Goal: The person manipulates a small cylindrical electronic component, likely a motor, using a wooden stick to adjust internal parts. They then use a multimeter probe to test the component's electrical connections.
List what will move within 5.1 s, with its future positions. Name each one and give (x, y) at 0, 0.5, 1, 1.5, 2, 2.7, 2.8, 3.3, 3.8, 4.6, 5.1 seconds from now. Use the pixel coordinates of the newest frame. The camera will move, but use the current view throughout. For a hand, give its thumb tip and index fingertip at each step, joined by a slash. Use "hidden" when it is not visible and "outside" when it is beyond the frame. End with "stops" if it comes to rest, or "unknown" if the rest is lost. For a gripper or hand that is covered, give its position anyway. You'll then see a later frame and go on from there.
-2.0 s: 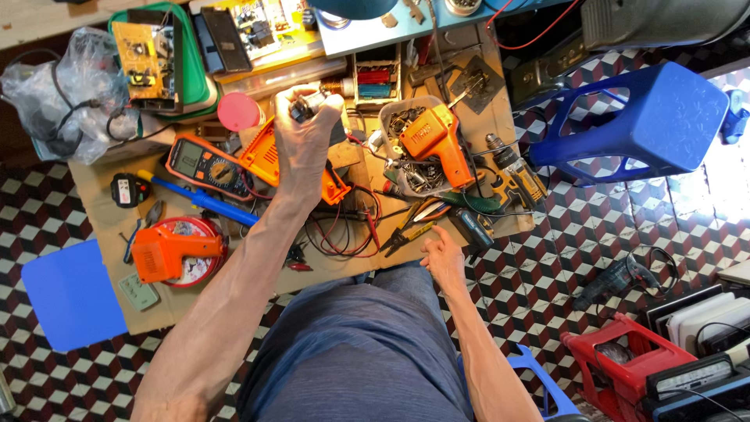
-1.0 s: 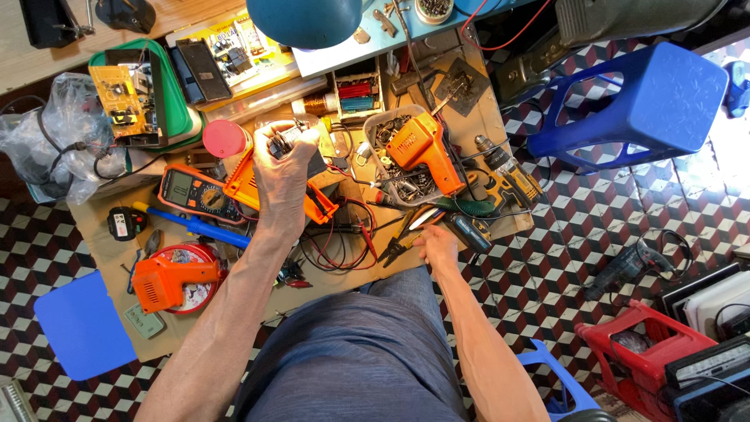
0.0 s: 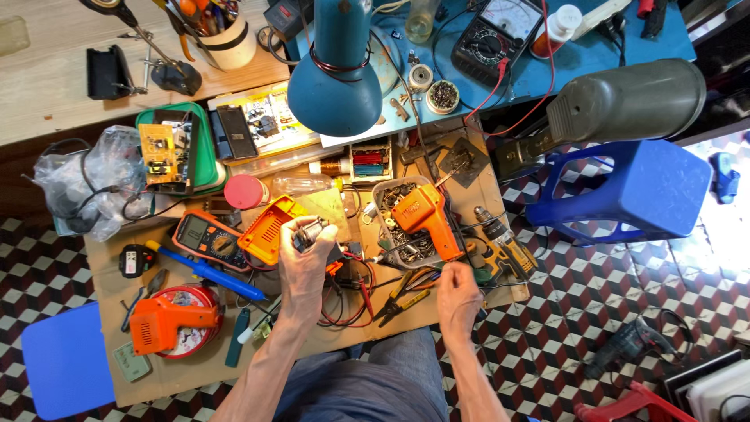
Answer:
small cylindrical motor component: (307, 237) (305, 269) (315, 283) (339, 278) (347, 221) (337, 192) (340, 191) (340, 191) (332, 212) (346, 224) (409, 276)
metal coil spring with hook: hidden hidden hidden hidden (438, 243) (436, 193) (418, 189) (426, 173) hidden hidden hidden
left hand: (332, 231)/(317, 222) (324, 262)/(308, 255) (333, 269)/(314, 266) (362, 265)/(339, 261) (370, 218)/(341, 209) (357, 189)/(331, 182) (360, 188)/(332, 180) (360, 187)/(338, 180) (355, 205)/(338, 198) (371, 216)/(350, 206) (446, 271)/(412, 251)
right hand: (447, 270)/(446, 271) (437, 241)/(454, 230) (408, 250)/(406, 244) (396, 252)/(403, 254) (426, 215)/(421, 202) (445, 185)/(425, 178) (424, 192)/(411, 172) (408, 181)/(402, 182) (440, 232)/(433, 244) (496, 237)/(487, 229) (504, 296)/(499, 277)

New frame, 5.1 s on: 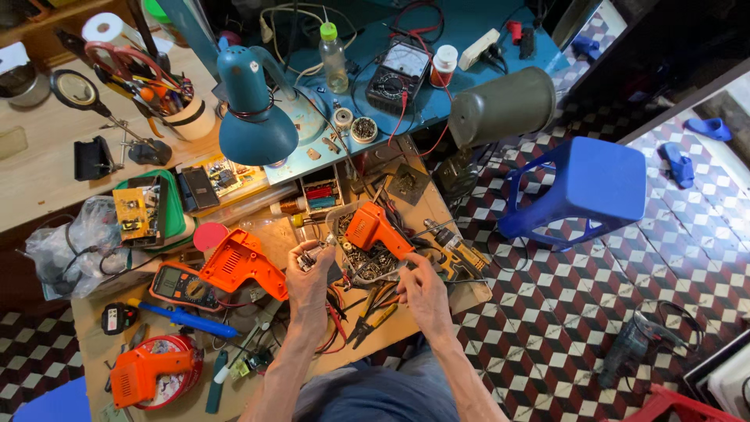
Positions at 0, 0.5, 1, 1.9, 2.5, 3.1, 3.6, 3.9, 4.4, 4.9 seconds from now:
small cylindrical motor component: (309, 258) (316, 319) (321, 360) (290, 330) (287, 306) (289, 296) (297, 289) (297, 287) stops
orange gun-shaped casing half: (374, 229) (374, 229) (374, 229) (369, 216) (420, 191) (413, 204) (416, 209) (421, 214) stops
left hand: (332, 247)/(316, 241) (334, 299)/(313, 296) (330, 340)/(313, 342) (301, 312)/(288, 313) (300, 290)/(286, 291) (303, 281)/(290, 284) (313, 276)/(298, 277) (312, 275)/(298, 276) stops
right hand: (403, 269)/(405, 257) (437, 295)/(432, 281) (428, 297)/(423, 288) (382, 239)/(398, 224) (420, 215)/(438, 208) (406, 225)/(421, 222) (417, 233)/(438, 238) (393, 236)/(394, 232) (382, 245)/(378, 243) (378, 230)/(378, 231)

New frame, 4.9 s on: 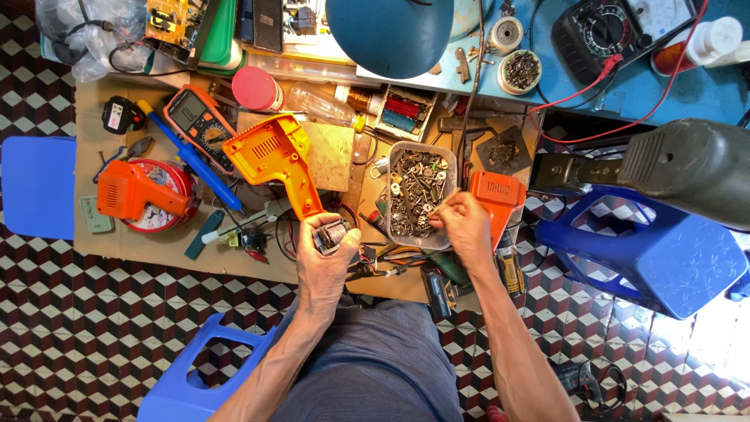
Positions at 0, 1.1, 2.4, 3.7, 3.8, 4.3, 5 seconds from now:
small cylindrical motor component: (329, 236) (334, 231) (336, 215) (348, 182) (353, 184) (351, 189) (383, 170)
thin wooden stick: (444, 203) (484, 210) hidden (438, 150) (438, 153) (457, 160) (494, 174)
left hand: (356, 233)/(338, 220) (361, 228)/(344, 216) (363, 210)/(347, 198) (369, 178)/(351, 170) (374, 182)/(354, 174) (377, 182)/(358, 170) (412, 179)/(392, 163)
right hand: (442, 206)/(442, 206) (485, 223)/(485, 211) (412, 200)/(415, 196) (439, 158)/(437, 143) (440, 160)/(439, 148) (429, 179)/(427, 170) (488, 177)/(480, 166)

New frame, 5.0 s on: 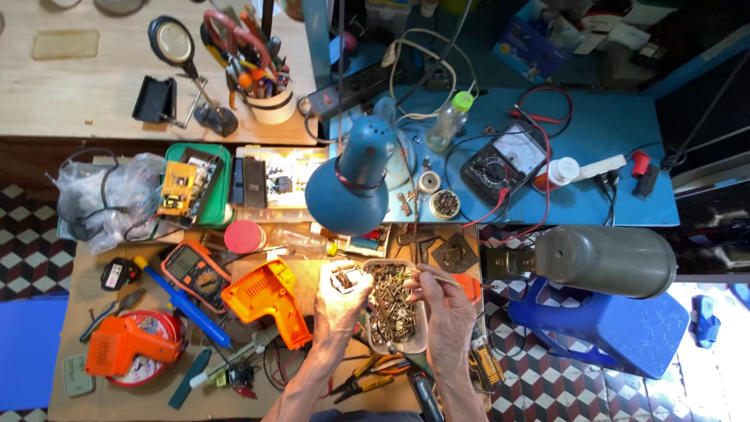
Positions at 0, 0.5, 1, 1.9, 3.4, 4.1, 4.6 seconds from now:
small cylindrical motor component: (345, 279) (350, 271) (330, 265) (341, 268) (351, 271) stops
thin wooden stick: (431, 274) (413, 267) (384, 257) (381, 265) stops
left hand: (369, 285)/(351, 271) (374, 272)/(355, 258) (355, 264)/(334, 250) (362, 264)/(333, 252) (368, 268)/(343, 253) stops
right hand: (427, 279)/(420, 268) (408, 268)/(405, 263) (384, 269)/(385, 250) (371, 266)/(372, 257) stops

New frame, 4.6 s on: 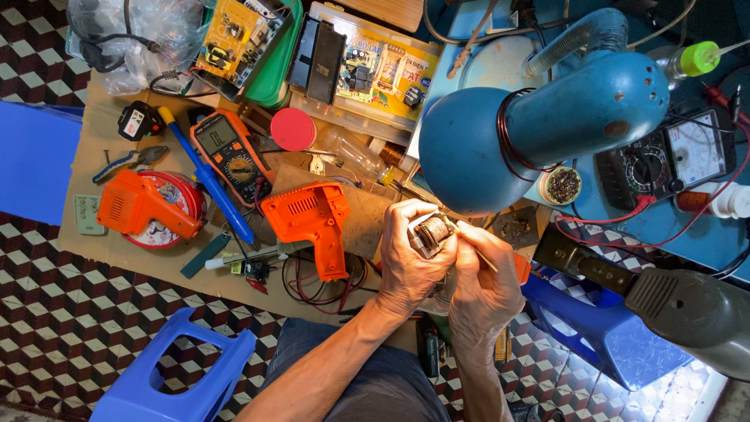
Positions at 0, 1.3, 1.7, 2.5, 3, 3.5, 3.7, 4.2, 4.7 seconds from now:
thin wooden stick: (477, 251) (477, 253) (476, 251) hidden hidden (509, 262) (510, 264) hidden hidden
left hand: (453, 233)/(427, 209) (452, 234)/(425, 209) (452, 233)/(426, 210) (453, 236)/(423, 210) (454, 237)/(426, 211) (456, 237)/(428, 216) (458, 244)/(431, 220) (456, 247)/(433, 220) (457, 250)/(436, 221)
right hand: (466, 245)/(466, 233) (462, 245)/(463, 233) (460, 245)/(463, 231) (455, 245)/(455, 232) (453, 245)/(455, 231) (508, 265)/(499, 248) (503, 259)/(482, 246) (472, 260)/(462, 239) (470, 259)/(458, 236)

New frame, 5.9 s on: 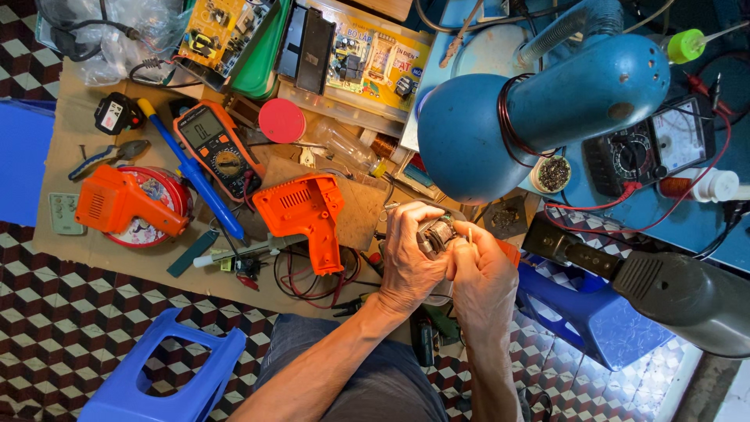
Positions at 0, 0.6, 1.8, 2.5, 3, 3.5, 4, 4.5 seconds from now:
small cylindrical motor component: (437, 237) (436, 236) (437, 238) (433, 220) (423, 216) (425, 219) (430, 220) (435, 223)
thin wooden stick: (469, 237) (466, 235) (467, 234) (471, 215) (501, 250) (484, 237) (475, 236) (479, 242)
left hand: (457, 239)/(435, 211) (457, 242)/(435, 212) (457, 243)/(437, 213) (456, 230)/(430, 198) (454, 221)/(431, 201) (454, 227)/(430, 203) stops
right hand: (464, 243)/(455, 225) (463, 239)/(452, 226) (460, 240)/(452, 229) (463, 223)/(447, 217) (518, 223)/(489, 221) (472, 233)/(474, 218) (463, 232)/(467, 220) (467, 237)/(469, 224)

